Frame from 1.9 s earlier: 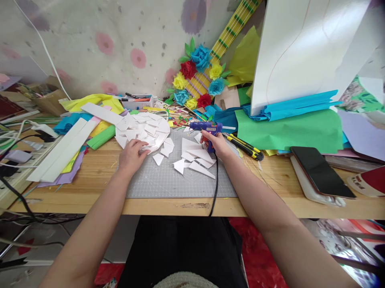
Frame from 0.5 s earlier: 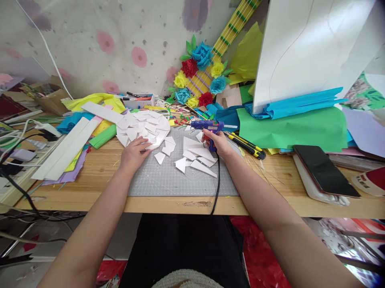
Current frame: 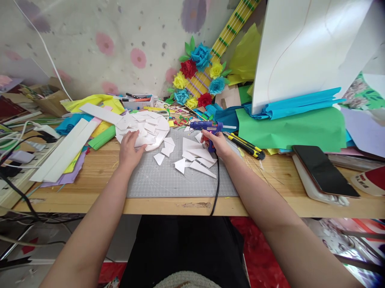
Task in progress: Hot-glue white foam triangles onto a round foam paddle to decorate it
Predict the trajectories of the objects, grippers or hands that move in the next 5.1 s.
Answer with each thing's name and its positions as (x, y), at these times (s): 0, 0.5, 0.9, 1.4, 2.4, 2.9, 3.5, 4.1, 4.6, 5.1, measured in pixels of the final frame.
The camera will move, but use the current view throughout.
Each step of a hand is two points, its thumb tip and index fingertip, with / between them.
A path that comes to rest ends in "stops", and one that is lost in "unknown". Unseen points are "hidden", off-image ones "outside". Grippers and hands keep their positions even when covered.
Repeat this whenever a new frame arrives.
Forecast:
blue hot glue gun: (209, 127) (208, 127) (209, 127) (209, 127) (209, 128) (209, 127) (210, 126) (213, 125) (220, 124) (212, 125)
round white foam paddle: (142, 130) (142, 130) (142, 130) (142, 130) (142, 130) (142, 130) (143, 130) (157, 135) stops
large white foam triangle: hidden hidden hidden hidden hidden hidden hidden hidden (199, 146) (155, 138)
left hand: (145, 144)/(141, 132) (145, 143)/(141, 132) (145, 146)/(146, 141) (146, 145)/(146, 141) (162, 150)/(163, 139) (140, 147)/(141, 134) (120, 139)/(114, 131) (138, 144)/(130, 139) (210, 159)/(212, 147) (155, 121)/(153, 121)
right hand: (201, 130)/(205, 137) (201, 130)/(205, 138) (201, 130)/(205, 138) (201, 130)/(205, 138) (201, 130)/(205, 139) (201, 130)/(205, 138) (202, 129)/(205, 137) (206, 126)/(207, 135) (213, 121)/(214, 132) (204, 126)/(207, 134)

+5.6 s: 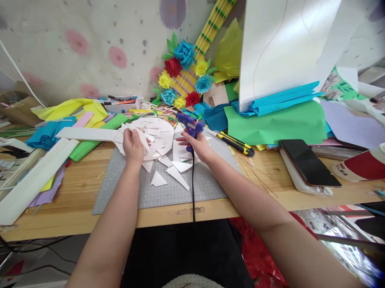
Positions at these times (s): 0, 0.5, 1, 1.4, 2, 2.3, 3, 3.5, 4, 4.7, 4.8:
blue hot glue gun: (191, 126) (178, 132) (171, 135) (173, 134) (173, 135) (172, 135) (171, 136) (172, 136) (178, 132) (183, 137) (183, 137)
large white foam triangle: (143, 139) (149, 140) (150, 141) (151, 142) (151, 141) (150, 141) (151, 141) (151, 141) (145, 138) (152, 145) (152, 144)
left hand: (135, 127)/(138, 131) (160, 150)/(148, 135) (159, 150)/(149, 136) (161, 150)/(150, 137) (159, 146)/(149, 136) (159, 147)/(149, 136) (162, 150)/(149, 137) (161, 150)/(149, 137) (156, 140)/(146, 133) (149, 127)/(152, 132) (148, 127)/(150, 132)
right hand: (181, 132)/(185, 133) (175, 147)/(176, 129) (172, 147)/(173, 133) (173, 146)/(174, 133) (172, 146)/(175, 135) (171, 145)/(174, 135) (171, 144)/(174, 135) (172, 144)/(175, 135) (173, 140)/(178, 135) (178, 144)/(184, 150) (178, 144)/(184, 151)

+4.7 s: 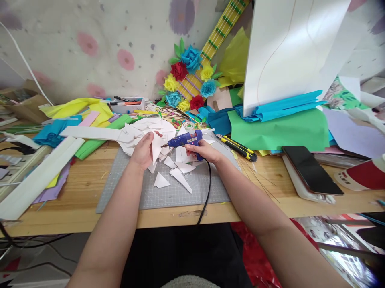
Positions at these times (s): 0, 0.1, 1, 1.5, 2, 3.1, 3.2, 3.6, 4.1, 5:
blue hot glue gun: (188, 140) (187, 140) (202, 127) (196, 128) (198, 129) (197, 138) (196, 140) (196, 136) (197, 134) (200, 131)
large white foam triangle: (157, 146) (157, 146) (152, 145) (165, 144) (183, 135) (168, 144) stops
left hand: (155, 129)/(158, 134) (154, 128)/(155, 133) (143, 124)/(151, 132) (159, 130)/(159, 133) (166, 137)/(160, 134) (166, 134)/(166, 135) (167, 134)/(167, 136) (169, 136)/(171, 140) (171, 135)/(173, 144) (171, 136)/(175, 145)
right hand: (183, 147)/(188, 153) (183, 147)/(188, 153) (200, 130)/(197, 139) (186, 137)/(188, 138) (183, 140)/(192, 135) (197, 142)/(199, 150) (195, 145)/(198, 151) (194, 141)/(200, 148) (193, 141)/(200, 148) (196, 136)/(199, 145)

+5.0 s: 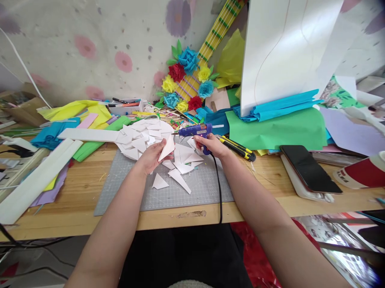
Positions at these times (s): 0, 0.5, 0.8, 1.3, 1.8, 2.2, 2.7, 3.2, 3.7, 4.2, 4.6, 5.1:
blue hot glue gun: (198, 131) (195, 137) (191, 140) (193, 139) (201, 127) (202, 127) (202, 127) (202, 127) (204, 125) (202, 125) (209, 124) (210, 124)
large white foam triangle: (167, 148) (165, 146) (165, 147) (164, 146) (159, 129) (167, 137) stops
small white foam triangle: hidden hidden hidden hidden hidden hidden hidden hidden hidden hidden (184, 152) (190, 146)
left hand: (169, 137)/(173, 145) (165, 135)/(170, 142) (167, 135)/(169, 143) (164, 133)/(168, 141) (163, 126)/(157, 130) (172, 131)/(162, 132) (167, 131)/(153, 128) (164, 132)/(151, 128) (155, 119)/(153, 121) (158, 136)/(159, 132) (187, 155)/(188, 150) (189, 151)/(191, 146)
right hand: (194, 137)/(198, 146) (193, 141)/(199, 149) (189, 146)/(195, 152) (191, 143)/(192, 150) (200, 129)/(197, 138) (200, 128)/(197, 137) (200, 128)/(196, 137) (199, 129)/(195, 137) (201, 127)/(197, 136) (201, 127)/(197, 136) (204, 123)/(202, 132) (205, 124)/(202, 133)

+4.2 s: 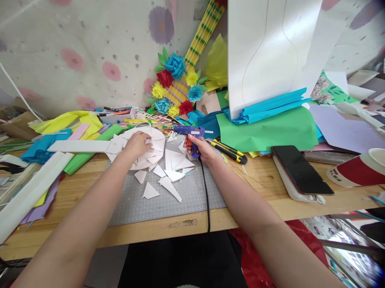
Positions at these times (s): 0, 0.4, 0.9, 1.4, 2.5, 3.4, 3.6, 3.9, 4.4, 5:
blue hot glue gun: (191, 132) (198, 130) (198, 130) (185, 143) (191, 139) (188, 141) (188, 140) (189, 140) (192, 136) (191, 136)
small white foam triangle: hidden (175, 159) (180, 153) (156, 149) (161, 154) (162, 155) (162, 155) (157, 150) (145, 140) (151, 145)
left hand: (150, 143)/(151, 139) (178, 162)/(179, 156) (180, 158)/(181, 153) (155, 143)/(156, 145) (161, 149)/(164, 151) (163, 150)/(163, 150) (162, 150)/(164, 150) (154, 145)/(156, 146) (151, 141)/(151, 135) (151, 146)/(151, 144)
right hand: (188, 135)/(187, 142) (193, 130)/(192, 138) (193, 131)/(192, 139) (183, 148)/(185, 154) (189, 143)/(188, 149) (184, 146)/(188, 153) (184, 145)/(188, 152) (186, 145)/(188, 151) (189, 140)/(189, 147) (188, 140)/(189, 146)

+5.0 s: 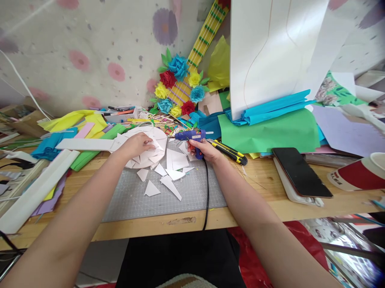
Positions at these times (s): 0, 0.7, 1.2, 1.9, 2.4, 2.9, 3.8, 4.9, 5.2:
blue hot glue gun: (192, 136) (195, 133) (201, 131) (200, 131) (188, 140) (189, 139) (197, 134) stops
narrow white foam triangle: hidden hidden (167, 154) (163, 145) (161, 147) (163, 148) (161, 130) (161, 137) (161, 137)
left hand: (153, 146)/(153, 144) (138, 136)/(143, 131) (168, 158)/(170, 156) (168, 146)/(163, 144) (160, 139)/(161, 142) (162, 139)/(164, 142) (164, 135)/(160, 131) (161, 139)/(162, 138) (160, 140)/(162, 139)
right hand: (189, 141)/(189, 146) (192, 136)/(191, 142) (198, 130)/(196, 138) (196, 131)/(196, 139) (184, 144)/(188, 152) (184, 142)/(190, 149) (193, 135)/(191, 142) stops

